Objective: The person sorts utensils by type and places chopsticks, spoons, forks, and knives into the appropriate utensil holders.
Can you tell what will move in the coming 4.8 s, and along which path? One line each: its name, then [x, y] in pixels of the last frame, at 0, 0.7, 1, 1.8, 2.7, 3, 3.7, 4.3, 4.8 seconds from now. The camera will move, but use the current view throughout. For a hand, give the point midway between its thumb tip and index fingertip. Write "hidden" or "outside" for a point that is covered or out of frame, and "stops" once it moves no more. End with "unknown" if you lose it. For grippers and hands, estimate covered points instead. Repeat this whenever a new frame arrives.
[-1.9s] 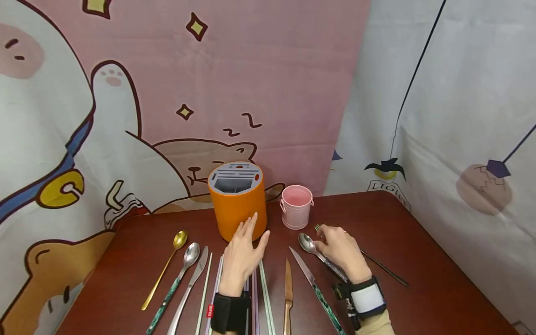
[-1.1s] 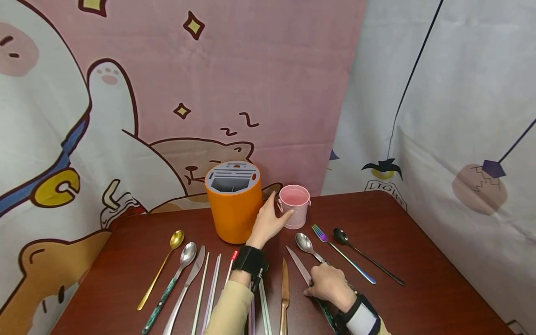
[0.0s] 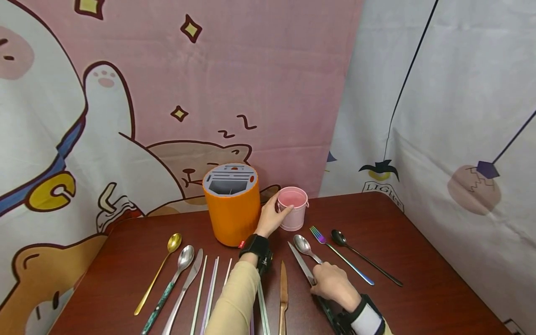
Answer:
green-handled table knife: [313, 284] [321, 244] [324, 195] [308, 192] [306, 195] [306, 195] stops
right hand: [316, 293] [322, 249] [322, 199] [306, 194] [301, 205] [302, 204] [306, 208] [308, 223] [294, 270]

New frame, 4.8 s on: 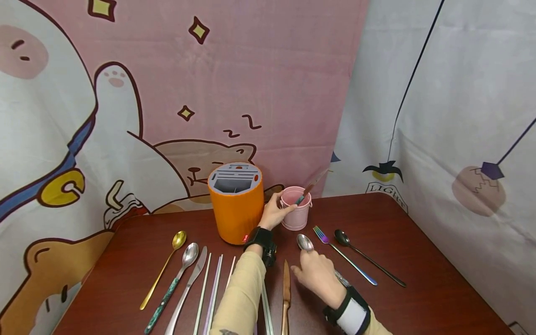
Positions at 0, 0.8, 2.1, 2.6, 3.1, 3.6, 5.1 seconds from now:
rose-gold table knife: [286, 301] [283, 296] [309, 280] [316, 266] [321, 228] [328, 204] [308, 196]
right hand: [297, 269] [284, 312] [311, 283] [314, 264] [319, 234] [333, 202] [305, 202]

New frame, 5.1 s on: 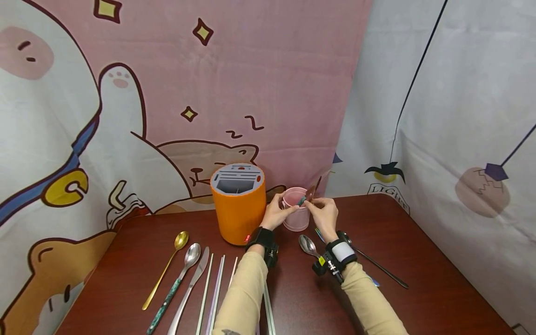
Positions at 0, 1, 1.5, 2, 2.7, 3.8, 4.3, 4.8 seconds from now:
rose-gold table knife: [311, 196] [289, 190] stops
silver table knife: [191, 286] [191, 286] [191, 286] [191, 286] [191, 286] [191, 286] [196, 281] [202, 277]
left hand: [291, 200] [291, 200] [291, 200] [293, 200] [245, 235] unknown
right hand: [307, 203] [312, 203] [306, 207] [302, 212] [302, 215] [297, 219] [288, 224] [286, 227]

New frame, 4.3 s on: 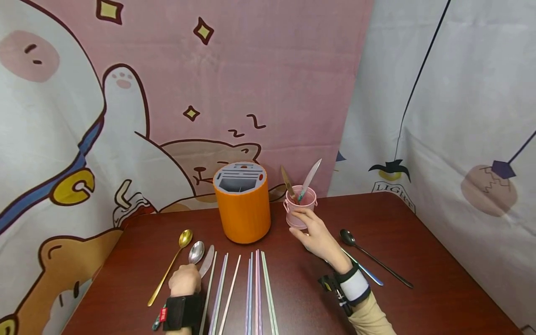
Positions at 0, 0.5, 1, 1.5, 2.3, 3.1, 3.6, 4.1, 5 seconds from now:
silver table knife: [200, 278] [203, 275] [204, 275] [202, 270] [240, 252] [264, 243] [271, 240] [302, 217] [331, 199]
right hand: [290, 222] [288, 225] [286, 227] [278, 232] [256, 243] [267, 240] [276, 235] [307, 214] [337, 202]

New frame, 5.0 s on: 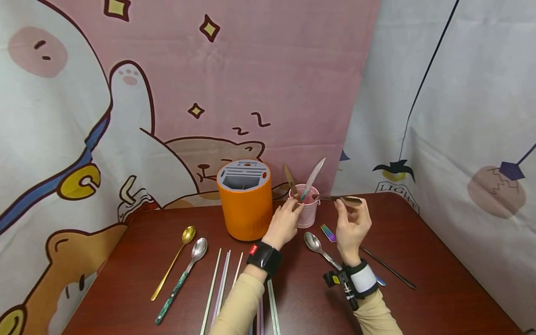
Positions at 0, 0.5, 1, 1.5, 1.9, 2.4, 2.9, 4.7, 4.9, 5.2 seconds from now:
silver table knife: [334, 198] [324, 199] [314, 190] [319, 192] stops
long gold spoon: [175, 260] [175, 260] [175, 260] [175, 260] [175, 260] [175, 260] [175, 260] [178, 254] [177, 252] [176, 236]
left hand: [299, 214] [300, 214] [301, 215] [301, 213] [301, 213] [300, 215] [286, 218] [174, 258] [174, 256] [176, 235]
right hand: [341, 201] [329, 200] [316, 191] [324, 191] [326, 194] [323, 193] [280, 184] [256, 193] stops

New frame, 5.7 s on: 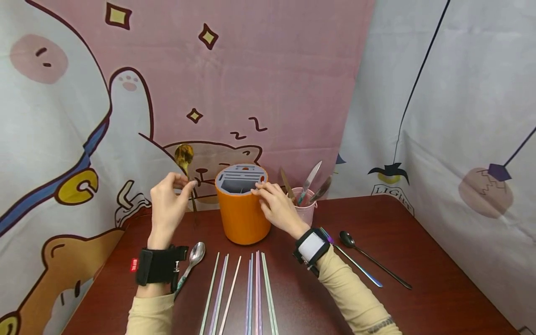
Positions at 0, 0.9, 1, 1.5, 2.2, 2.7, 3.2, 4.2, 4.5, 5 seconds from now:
long gold spoon: [189, 182] [215, 170] [217, 173] [221, 180] [219, 178] [222, 177] [225, 182] stops
green-handled spoon: [183, 279] [183, 279] [183, 279] [183, 279] [183, 279] [183, 279] [183, 279] [187, 273] [186, 274] [188, 269]
left hand: [187, 183] [213, 166] [213, 169] [215, 176] [213, 175] [212, 179] [198, 204] [184, 279] [183, 280] [186, 269]

